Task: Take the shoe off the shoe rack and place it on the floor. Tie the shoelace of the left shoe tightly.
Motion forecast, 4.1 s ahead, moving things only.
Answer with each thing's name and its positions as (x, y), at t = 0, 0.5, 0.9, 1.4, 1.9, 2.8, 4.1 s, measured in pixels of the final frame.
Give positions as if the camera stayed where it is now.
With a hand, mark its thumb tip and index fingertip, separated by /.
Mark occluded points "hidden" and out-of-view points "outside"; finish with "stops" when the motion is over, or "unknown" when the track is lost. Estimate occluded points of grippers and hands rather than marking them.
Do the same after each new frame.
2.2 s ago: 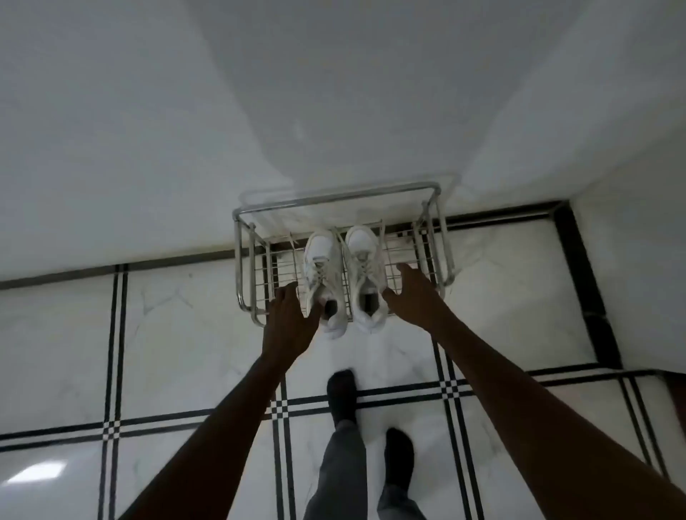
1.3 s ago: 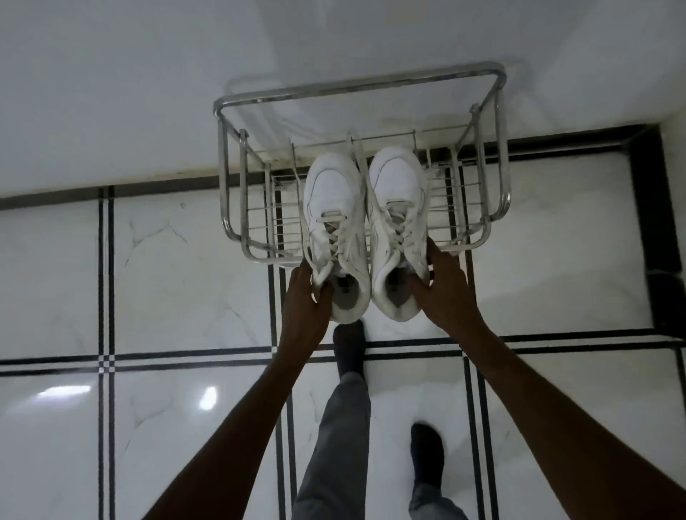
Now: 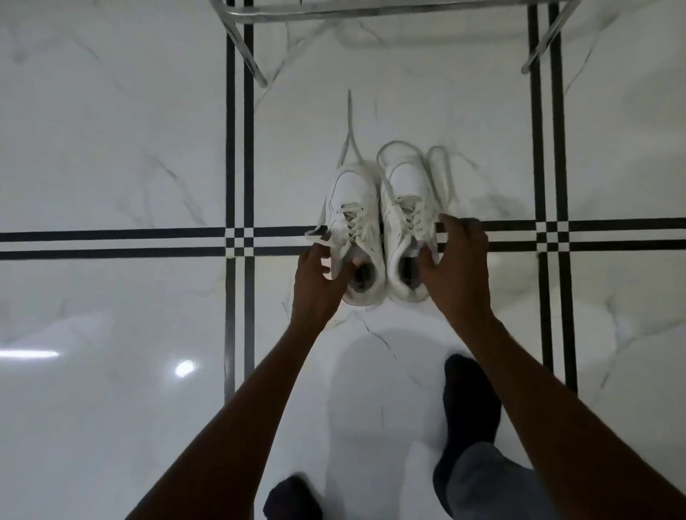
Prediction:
white left sneaker: (355, 236) (355, 241) (351, 244) (344, 259) (339, 267) (338, 262) (341, 259)
left hand: (356, 260)/(337, 248) (342, 239)/(335, 245) (326, 235)/(323, 236) (319, 244)/(314, 245) (296, 211)/(314, 222) (313, 218)/(310, 198) (303, 259)/(308, 249)
right hand: (422, 248)/(439, 224) (362, 230)/(365, 232) (365, 219)/(366, 214) (356, 226)/(364, 225) (334, 216)/(330, 214) (339, 223)/(344, 214) (368, 251)/(351, 247)

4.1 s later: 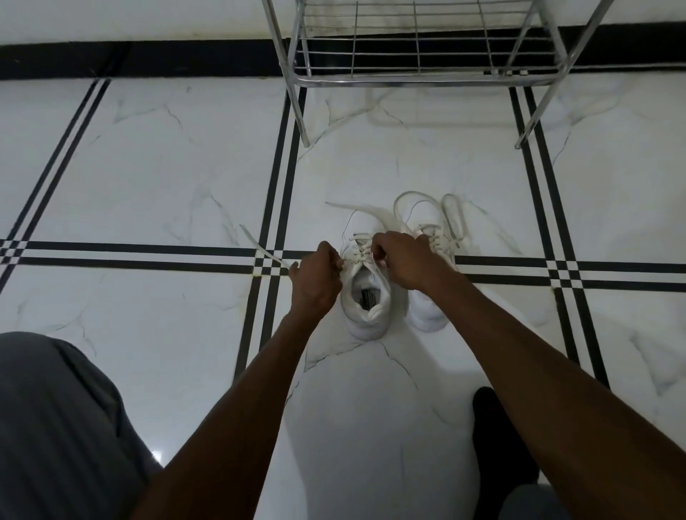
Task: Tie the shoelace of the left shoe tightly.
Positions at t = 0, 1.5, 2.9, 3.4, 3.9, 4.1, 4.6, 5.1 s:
left hand: (330, 272)/(335, 263) (318, 273)/(328, 278) (331, 224)/(341, 225) (341, 233)/(348, 222) (341, 238)/(322, 213) (342, 239)/(328, 221) (346, 237)/(351, 231) (311, 257)/(310, 261)
right hand: (393, 264)/(377, 259) (383, 260)/(387, 277) (369, 226)/(360, 208) (353, 233)/(352, 229) (350, 228)/(347, 227) (357, 243)/(353, 239) (355, 235)/(360, 230) (397, 255)/(407, 248)

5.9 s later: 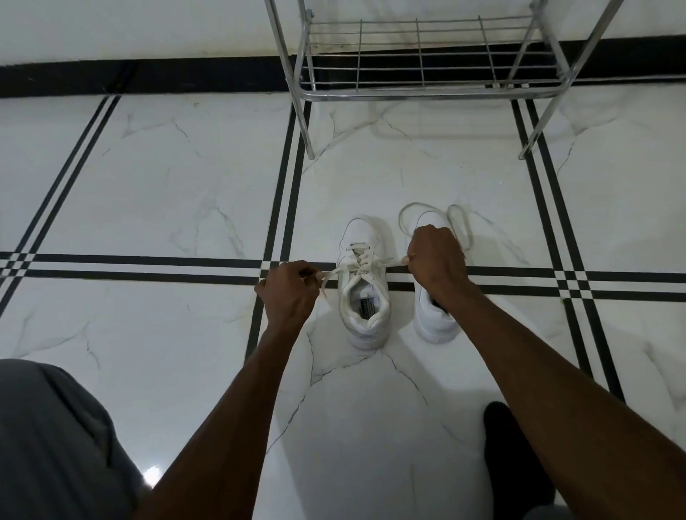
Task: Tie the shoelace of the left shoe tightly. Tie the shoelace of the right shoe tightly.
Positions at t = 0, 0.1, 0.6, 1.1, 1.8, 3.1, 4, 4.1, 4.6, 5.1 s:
white left sneaker: (363, 282) (363, 282) (362, 282) (329, 277) (341, 274) stops
white right sneaker: (434, 280) (434, 280) (434, 280) (434, 280) (454, 272) (433, 285) (424, 283) stops
left hand: (313, 274)/(317, 271) (328, 266)/(323, 257) (358, 297)/(348, 272) (329, 288)/(311, 262) (441, 258)/(436, 258) (415, 217)/(416, 241) (322, 243)/(315, 249) (310, 256)/(306, 258) (383, 277)/(395, 276) (366, 294)/(381, 284)
right hand: (416, 261)/(417, 260) (405, 264)/(398, 244) (363, 303)/(368, 279) (341, 290)/(346, 261) (450, 255)/(452, 256) (407, 241)/(411, 259) (459, 263)/(460, 274) (459, 276)/(463, 282) (442, 275)/(438, 275) (453, 284)/(444, 279)

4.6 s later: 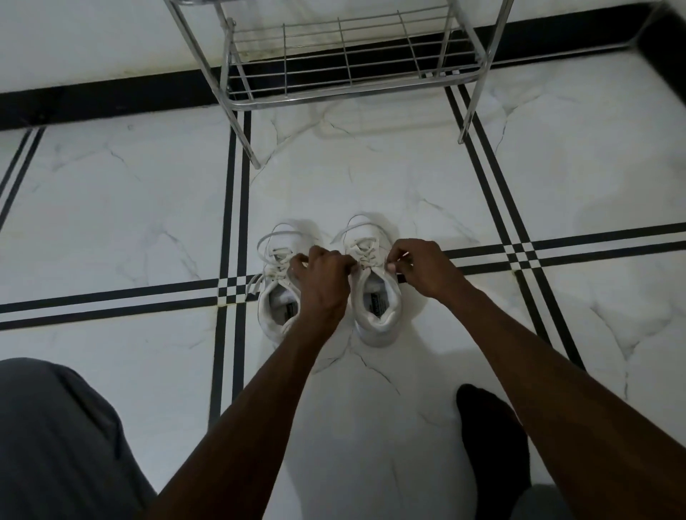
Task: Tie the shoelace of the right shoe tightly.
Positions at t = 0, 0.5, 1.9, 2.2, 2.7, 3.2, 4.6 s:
left hand: (339, 277)/(351, 274) (325, 296)/(339, 284) (354, 245)/(358, 237) (352, 252)/(346, 226) (344, 251)/(342, 228) (347, 248)/(352, 249) (319, 292)/(329, 289)
right hand: (396, 266)/(392, 267) (408, 273)/(399, 269) (365, 238)/(369, 235) (352, 244)/(353, 245) (370, 252)/(366, 249) (378, 247)/(385, 244) (414, 276)/(400, 277)

